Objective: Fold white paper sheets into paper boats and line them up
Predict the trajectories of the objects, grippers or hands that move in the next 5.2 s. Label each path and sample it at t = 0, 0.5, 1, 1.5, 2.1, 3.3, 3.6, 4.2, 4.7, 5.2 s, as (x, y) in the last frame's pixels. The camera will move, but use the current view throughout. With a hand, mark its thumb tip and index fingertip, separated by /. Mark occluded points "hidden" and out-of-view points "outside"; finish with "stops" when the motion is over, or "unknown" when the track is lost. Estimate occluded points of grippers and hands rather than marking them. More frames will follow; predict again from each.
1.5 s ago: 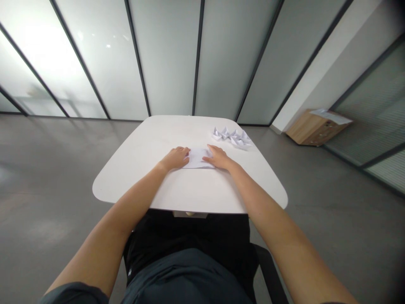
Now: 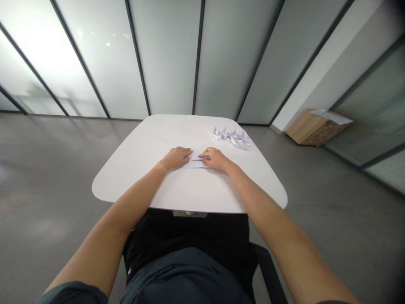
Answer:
left hand: (189, 158)/(193, 152) (189, 158)/(194, 154) (189, 157)/(193, 151) (185, 154)/(189, 148) (186, 156)/(190, 150) (186, 160)/(189, 156) (184, 167)/(186, 158) (184, 157)/(182, 160) (183, 155)/(182, 157) (179, 156)/(183, 152)

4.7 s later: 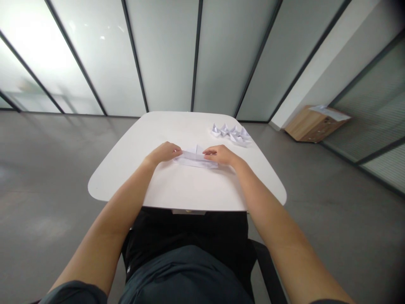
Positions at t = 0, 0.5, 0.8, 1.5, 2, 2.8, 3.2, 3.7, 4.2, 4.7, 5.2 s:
left hand: (181, 152)/(180, 155) (177, 154)/(182, 149) (183, 155)/(188, 156) (191, 154)/(186, 153) (181, 154)/(182, 150) (180, 156)/(183, 150) (180, 156)/(185, 146) (184, 157)/(185, 148) (182, 147)/(182, 145) (182, 152)/(185, 153) (181, 154)/(190, 153)
right hand: (205, 156)/(202, 155) (207, 157)/(203, 153) (205, 156)/(201, 153) (198, 155)/(198, 150) (208, 155)/(206, 148) (210, 156)/(206, 151) (207, 158)/(205, 152) (208, 156)/(207, 149) (210, 148)/(207, 146) (212, 153)/(207, 153) (208, 156)/(201, 153)

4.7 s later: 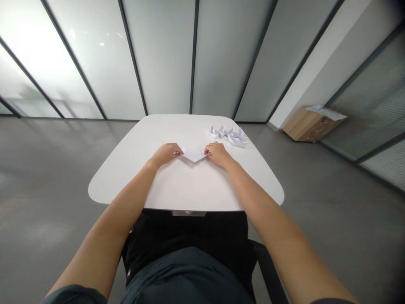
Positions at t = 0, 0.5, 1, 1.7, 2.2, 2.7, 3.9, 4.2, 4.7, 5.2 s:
left hand: (180, 154)/(183, 155) (180, 156)/(188, 155) (181, 157)/(188, 155) (179, 153)/(181, 147) (179, 153)/(184, 149) (185, 153)/(187, 154) (186, 154)/(186, 151) (186, 152)/(186, 151) (187, 153)/(187, 153) (189, 151)/(192, 146)
right hand: (210, 155)/(205, 154) (205, 158)/(198, 155) (203, 158)/(197, 155) (206, 154)/(205, 149) (208, 154)/(207, 147) (200, 154)/(196, 155) (208, 152)/(206, 153) (204, 150)/(205, 152) (208, 150)/(209, 140) unknown

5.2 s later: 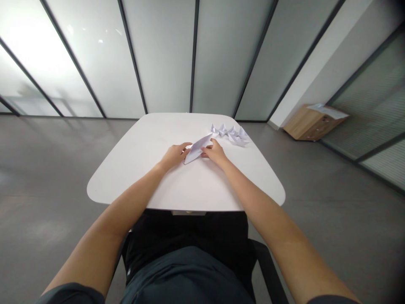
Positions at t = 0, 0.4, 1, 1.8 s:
left hand: (189, 150)/(192, 145) (182, 150)/(184, 139) (184, 147)/(189, 142) (185, 149)/(190, 142)

